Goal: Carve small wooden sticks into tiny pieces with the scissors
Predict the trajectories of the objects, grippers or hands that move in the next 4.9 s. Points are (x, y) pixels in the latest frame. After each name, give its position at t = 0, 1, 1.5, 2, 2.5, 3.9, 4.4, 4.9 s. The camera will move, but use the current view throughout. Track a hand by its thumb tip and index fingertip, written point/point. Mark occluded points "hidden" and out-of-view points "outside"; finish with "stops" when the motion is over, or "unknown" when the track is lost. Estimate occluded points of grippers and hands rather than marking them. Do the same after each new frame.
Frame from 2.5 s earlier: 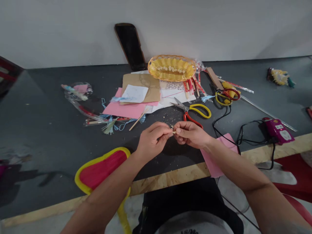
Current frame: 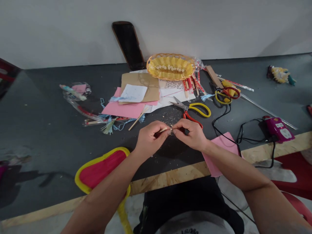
short thin wooden stick: (166, 129) (166, 125) (160, 122) (166, 126) (168, 130) (160, 120) (158, 119) (160, 121)
left hand: (169, 130)/(169, 133) (168, 124)/(172, 129) (165, 121)/(163, 122) (169, 127)/(168, 126) (168, 130)/(170, 131) (161, 121)/(162, 120) (161, 120)/(161, 118) (164, 123)/(164, 121)
right hand: (174, 130)/(172, 133) (176, 123)/(173, 125) (176, 123)/(174, 126) (176, 124)/(172, 124) (173, 129)/(172, 132) (175, 124)/(172, 123) (173, 127)/(171, 127) (172, 127)/(172, 129)

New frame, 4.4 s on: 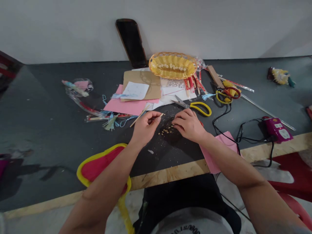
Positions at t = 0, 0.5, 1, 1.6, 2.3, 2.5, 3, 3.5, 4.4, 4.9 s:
short thin wooden stick: (159, 117) (161, 119) (168, 123) (169, 124) (169, 124) (169, 124) (167, 123) (169, 124) (166, 122) (160, 117)
left hand: (162, 118)/(162, 116) (165, 120)/(165, 119) (173, 124)/(170, 125) (173, 125)/(171, 125) (172, 125)/(171, 127) (172, 125)/(171, 127) (172, 123)/(170, 125) (173, 125)/(171, 125) (170, 122)/(168, 122) (165, 117)/(162, 119)
right hand: (173, 125)/(171, 125) (172, 125)/(172, 127) (175, 121)/(171, 124) (175, 122)/(172, 124) (174, 122)/(172, 124) (174, 122)/(171, 124) (175, 121)/(173, 124) (175, 122)/(172, 124) (175, 122)/(173, 125) (187, 116)/(189, 108)

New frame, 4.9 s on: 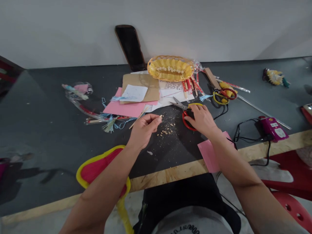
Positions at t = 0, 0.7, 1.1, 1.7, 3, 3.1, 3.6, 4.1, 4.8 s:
scissors with one red and one yellow handle: (188, 109) (188, 103) (173, 122) (173, 124) stops
right hand: (185, 117)/(187, 109) (187, 113)/(190, 97) (172, 135)/(169, 114) (170, 137)/(167, 116) (168, 139)/(167, 117) stops

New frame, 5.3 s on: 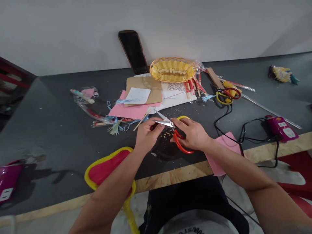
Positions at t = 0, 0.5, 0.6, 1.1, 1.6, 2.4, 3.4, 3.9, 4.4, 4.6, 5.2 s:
scissors with one red and one yellow handle: (176, 127) (176, 126) (176, 125) (177, 128) (176, 127) (175, 126) (176, 127) (190, 110) stops
short thin wooden stick: (159, 124) (159, 124) (159, 124) (159, 125) (159, 125) (158, 125) (159, 125) (164, 122) (171, 128) stops
left hand: (165, 123)/(165, 124) (165, 125)/(165, 125) (165, 125)/(165, 125) (165, 124)/(165, 125) (165, 126)/(166, 127) (164, 124)/(164, 125) (165, 124)/(165, 127) (167, 123)/(167, 123) (169, 127)/(172, 128) (171, 128)/(173, 129) (171, 129)/(173, 130)
right hand: (170, 139)/(170, 120) (169, 142)/(170, 119) (169, 142)/(169, 119) (170, 139)/(170, 121) (170, 142)/(169, 120) (169, 141)/(169, 120) (170, 143)/(169, 121) (191, 117)/(193, 101) (175, 127)/(176, 132) stops

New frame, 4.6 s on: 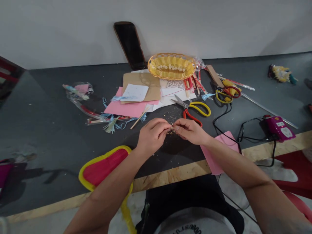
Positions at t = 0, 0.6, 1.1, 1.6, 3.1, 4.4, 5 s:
short thin wooden stick: (170, 128) (171, 129) (171, 130) (168, 126) (161, 119) (169, 125) (169, 126)
left hand: (169, 127)/(171, 128) (170, 128)/(171, 129) (171, 129)/(171, 131) (169, 127)/(170, 128) (162, 120)/(165, 118) (173, 126)/(171, 128) (172, 127)/(171, 129)
right hand: (173, 127)/(175, 131) (174, 128)/(175, 131) (175, 129)/(175, 131) (174, 128)/(174, 129) (170, 128)/(167, 127) (174, 124)/(172, 125) (174, 125)/(170, 123)

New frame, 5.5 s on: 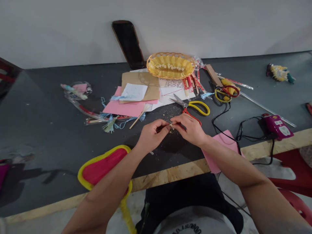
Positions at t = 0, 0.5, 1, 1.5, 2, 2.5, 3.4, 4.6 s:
short thin wooden stick: (169, 125) (168, 125) (168, 125) (168, 125) (168, 125) (168, 125) (168, 125) (162, 120)
left hand: (171, 127)/(170, 128) (170, 127)/(170, 128) (169, 127)/(170, 128) (168, 127)/(170, 128) (168, 127)/(170, 128) (168, 127)/(170, 128) (167, 128)/(170, 128) (163, 121)/(164, 122)

